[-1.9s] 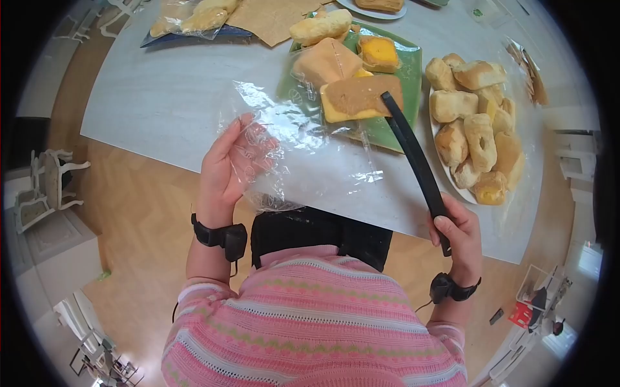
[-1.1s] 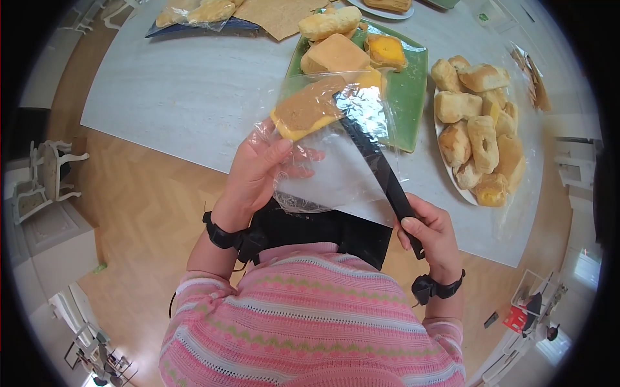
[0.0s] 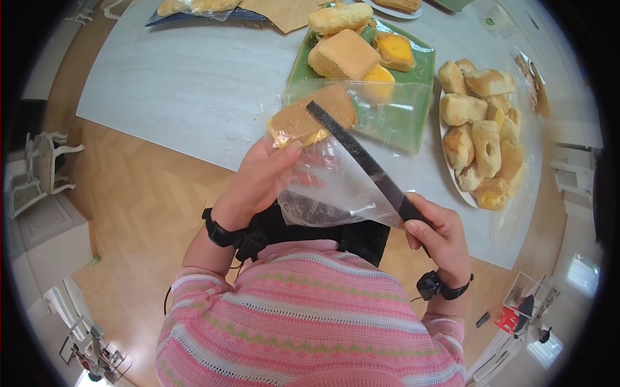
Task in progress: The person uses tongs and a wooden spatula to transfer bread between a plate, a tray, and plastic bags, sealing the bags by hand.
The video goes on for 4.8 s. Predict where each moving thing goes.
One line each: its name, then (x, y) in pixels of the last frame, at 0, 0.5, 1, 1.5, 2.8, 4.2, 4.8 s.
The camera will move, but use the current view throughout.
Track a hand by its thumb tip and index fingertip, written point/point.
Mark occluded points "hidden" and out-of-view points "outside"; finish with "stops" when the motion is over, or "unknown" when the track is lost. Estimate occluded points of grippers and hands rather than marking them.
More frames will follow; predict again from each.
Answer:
black tongs: (369, 166) (365, 160) (369, 167) (435, 157) (411, 162) (431, 153) (430, 148)
clear plastic bag: (341, 153) (338, 141) (327, 140) (281, 114) (276, 114) (281, 117) (284, 117)
brown-topped yellow cake slice: (311, 117) (304, 114) (292, 107) (228, 98) (225, 98) (235, 99) (238, 99)
square golden cake: (347, 54) (347, 54) (347, 54) (347, 54) (369, 69) (388, 72) (381, 70)
left hand: (295, 143)/(313, 120) (315, 138)/(314, 109) (265, 116)/(301, 109) (199, 112)/(234, 96) (198, 112)/(234, 95) (205, 112)/(242, 98) (206, 111)/(244, 99)
right hand: (407, 224)/(401, 196) (398, 220)/(395, 192) (409, 223)/(411, 190) (452, 212)/(441, 188) (425, 209)/(416, 188) (438, 197)/(435, 177) (442, 191)/(439, 171)

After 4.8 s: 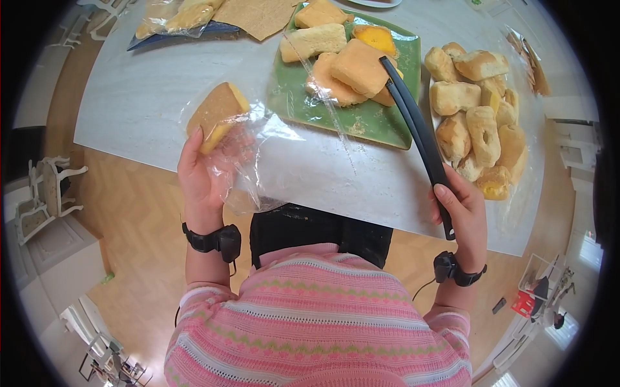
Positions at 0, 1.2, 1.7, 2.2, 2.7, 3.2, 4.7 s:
black tongs: (421, 142) (421, 166) (423, 152) (424, 143) (429, 147) (382, 193) (425, 150)
clear plastic bag: (266, 128) (275, 126) (272, 126) (271, 126) (275, 125) (290, 135) (251, 112)
brown-topped yellow cake slice: (218, 116) (226, 113) (225, 114) (225, 113) (228, 111) (247, 109) (199, 104)
square golden cake: (360, 67) (367, 66) (362, 59) (365, 63) (376, 70) (304, 153) (230, 141)
left hand: (189, 132)/(225, 115) (199, 128)/(233, 111) (196, 129)/(230, 114) (196, 129)/(230, 113) (200, 126)/(235, 111) (216, 121)/(249, 105) (179, 130)/(216, 104)
right hand: (437, 187)/(434, 166) (442, 214)/(431, 195) (440, 195)/(426, 184) (444, 180)/(431, 168) (450, 204)/(440, 177) (428, 239)/(416, 213) (451, 196)/(443, 175)

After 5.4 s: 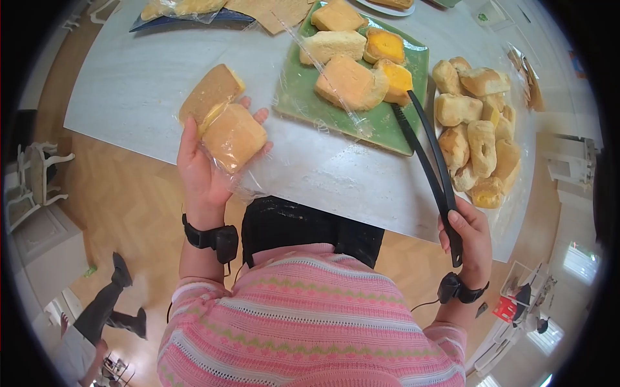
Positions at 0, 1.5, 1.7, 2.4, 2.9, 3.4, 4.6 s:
black tongs: (434, 171) (403, 49) (389, 36) (412, 27) (470, 76) (463, 106) (441, 151)
clear plastic bag: hidden (274, 116) (275, 114) (284, 108) (291, 104) (302, 104) (312, 105)
brown-topped yellow cake slice: hidden (226, 97) (229, 96) (231, 93) (234, 89) (232, 92) (266, 69)
square golden cake: hidden (245, 136) (246, 136) (255, 130) (263, 125) (267, 131) (275, 116)
long pale bread: (332, 46) (333, 51) (331, 50) (352, 43) (395, 24) (378, 47) (349, 135)
right hand: (449, 213)/(440, 196) (475, 65)/(445, 33) (456, 36)/(423, 10) (479, 37)/(459, 13) (501, 130)/(492, 107) (492, 167)/(485, 139) (497, 188)/(487, 161)

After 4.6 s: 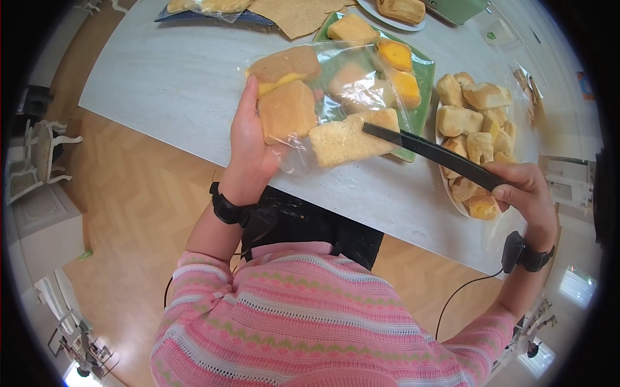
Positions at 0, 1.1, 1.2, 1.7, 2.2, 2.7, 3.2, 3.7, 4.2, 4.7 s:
black tongs: (440, 156) (413, 153) (413, 153) (421, 133) (539, 177) (512, 202) (526, 200) (433, 105) (404, 88) (405, 98)
clear plastic bag: (322, 104) (330, 104) (329, 103) (327, 97) (324, 101) (322, 100) (317, 101) (314, 103) (309, 105) (327, 100)
brown-topped yellow cake slice: (283, 68) (294, 58) (293, 59) (283, 57) (285, 57) (283, 59) (279, 62) (274, 65) (265, 65) (270, 62)
square golden cake: (287, 111) (290, 96) (288, 96) (280, 95) (276, 99) (271, 103) (269, 107) (267, 109) (261, 109) (270, 107)
long pale bread: (355, 137) (323, 142) (318, 140) (312, 139) (294, 142) (286, 148) (287, 151) (289, 154) (287, 152) (302, 151)
left hand: (248, 77)/(289, 69) (287, 100)/(288, 68) (290, 101)/(291, 68) (278, 107)/(293, 74) (259, 112)/(279, 89) (253, 121)/(271, 96) (254, 124)/(269, 99) (254, 125)/(270, 96) (248, 125)/(265, 97) (264, 123)/(277, 82)
right hand: (493, 193)/(483, 167) (477, 189)/(467, 164) (477, 192)/(467, 163) (483, 189)/(477, 156) (533, 213)/(538, 196) (506, 225)/(516, 218) (512, 223)/(520, 217) (445, 172)/(465, 142) (398, 137)/(421, 106) (391, 177)/(426, 126)

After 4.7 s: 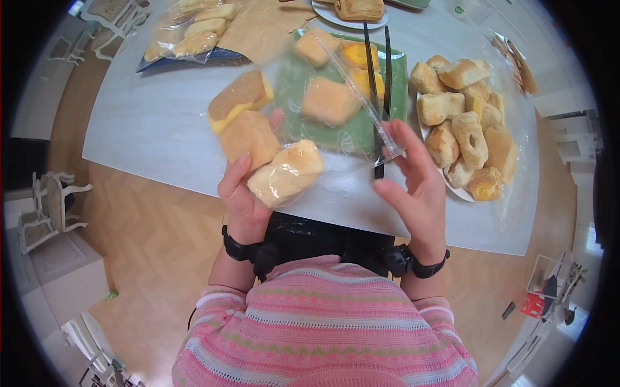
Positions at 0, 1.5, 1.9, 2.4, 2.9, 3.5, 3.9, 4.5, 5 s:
clear plastic bag: (298, 121) (314, 184) (316, 188) (316, 191) (308, 206) (232, 144) outside outside outside
brown-topped yellow cake slice: (239, 99) (274, 196) (274, 196) (278, 198) (269, 205) (192, 163) outside outside outside
square golden cake: (249, 139) (315, 203) (314, 205) (316, 208) (307, 213) (234, 165) outside outside outside
long pale bread: (286, 173) (357, 201) (356, 205) (356, 206) (346, 220) (283, 153) outside outside outside
left hand: (244, 156)/(252, 114) (240, 170)/(243, 171) (239, 172)/(235, 174) (259, 170)/(242, 170) (243, 190)/(222, 189) (159, 129)/(173, 123) outside outside (172, 8)/(157, 0)
right hand: (371, 181)/(396, 123) (392, 193)/(380, 193) (398, 200)/(395, 211) (399, 199)/(403, 176) (360, 216)/(365, 216) (374, 193)/(376, 176) (378, 182)/(370, 184) (371, 188)/(371, 183) (389, 221)/(388, 219)

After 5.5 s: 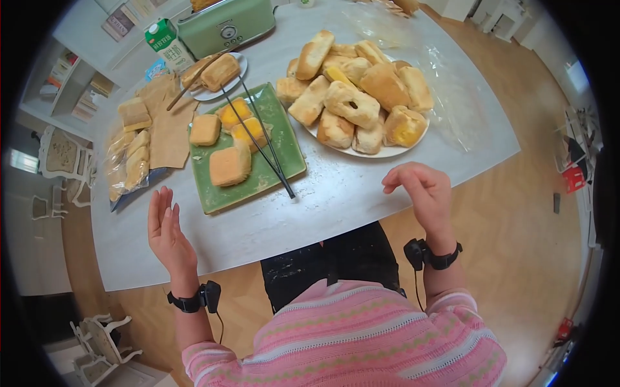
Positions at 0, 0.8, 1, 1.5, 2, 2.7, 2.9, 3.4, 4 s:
clear plastic bag: (453, 106) (454, 104) (456, 103) (296, 188) (248, 214) (237, 224) (229, 225) (212, 239) (191, 225)
left hand: (168, 210)/(157, 192) (200, 213)/(196, 196) (212, 216)/(211, 198) (270, 228)/(272, 198) (228, 249)/(238, 233) (226, 241)/(236, 232) (216, 242)/(220, 223) (196, 247)/(193, 223) (169, 237)/(181, 222)
right hand: (397, 174)/(388, 184) (467, 137)/(472, 133) (485, 134)/(486, 129) (305, 266)/(298, 259) (309, 216)/(304, 188) (276, 235)/(272, 229) (265, 248)/(265, 245) (235, 266)/(234, 264) (212, 252)/(206, 248)

